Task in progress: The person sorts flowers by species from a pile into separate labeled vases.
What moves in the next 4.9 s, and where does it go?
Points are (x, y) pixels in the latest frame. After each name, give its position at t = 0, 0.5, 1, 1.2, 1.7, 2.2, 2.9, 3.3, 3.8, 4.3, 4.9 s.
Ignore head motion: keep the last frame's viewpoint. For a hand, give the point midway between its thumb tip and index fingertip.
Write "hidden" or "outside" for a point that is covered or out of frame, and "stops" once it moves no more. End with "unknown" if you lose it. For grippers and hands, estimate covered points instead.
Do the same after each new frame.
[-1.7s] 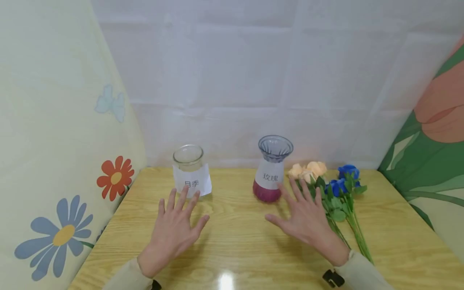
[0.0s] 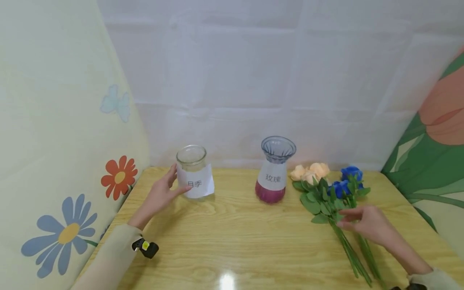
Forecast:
small peach rose with dark leaves: (326, 210) (326, 210) (326, 210) (326, 209) (328, 207) (331, 201) (327, 193) (318, 188) (292, 178) (249, 162) (220, 124)
left hand: (175, 174) (185, 172) (186, 174) (185, 174) (185, 176) (185, 177) (185, 178) stops
right hand: (330, 218) (327, 220) (326, 219) (328, 218) (331, 216) (329, 209) (320, 200) (310, 195) (284, 188) (242, 174) (210, 136)

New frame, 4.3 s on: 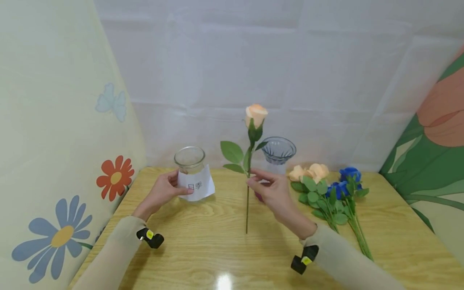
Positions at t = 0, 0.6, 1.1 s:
small peach rose with dark leaves: (249, 164) (220, 124) (214, 96)
right hand: (241, 175) (209, 136) (200, 108)

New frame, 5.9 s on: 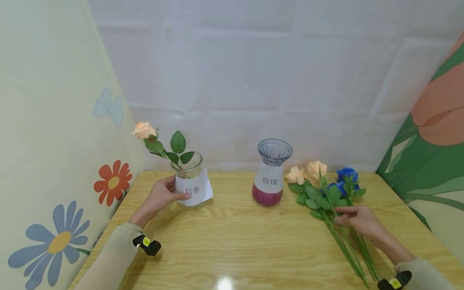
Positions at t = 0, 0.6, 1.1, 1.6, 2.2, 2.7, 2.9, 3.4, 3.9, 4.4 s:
peach rose with loose petal: (333, 207) (340, 203) (330, 199) (311, 193) (268, 179) (233, 165) (224, 158) (214, 125) (209, 92) (198, 116)
right hand: (326, 213) (331, 207) (324, 204) (304, 202) (261, 191) (227, 178) (218, 173) (205, 141) (197, 112) (188, 127)

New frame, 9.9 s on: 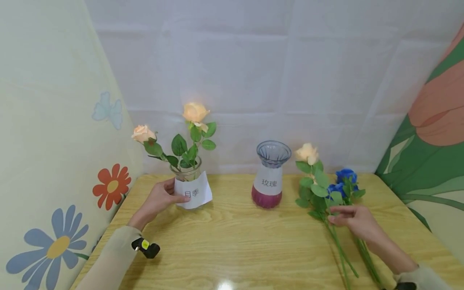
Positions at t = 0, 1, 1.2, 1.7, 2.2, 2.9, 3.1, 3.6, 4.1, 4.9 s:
large peach rose: (323, 202) (307, 190) (292, 182) (250, 178) (221, 163) (207, 116) (211, 95) (201, 106) (189, 132) (183, 140)
right hand: (321, 212) (299, 204) (283, 198) (244, 196) (214, 182) (195, 137) (195, 121) (189, 126) (182, 149) (193, 161)

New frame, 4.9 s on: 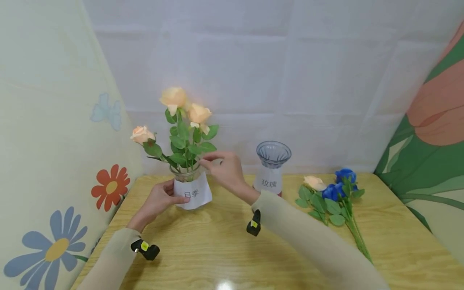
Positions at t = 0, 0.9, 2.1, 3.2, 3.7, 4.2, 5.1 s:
peach rose with long stem: (324, 221) (324, 221) (325, 221) (317, 224) (316, 222) (318, 210) (280, 185)
right hand: (193, 161) (278, 214) (317, 225) (309, 224) (307, 222) (309, 213) (272, 199)

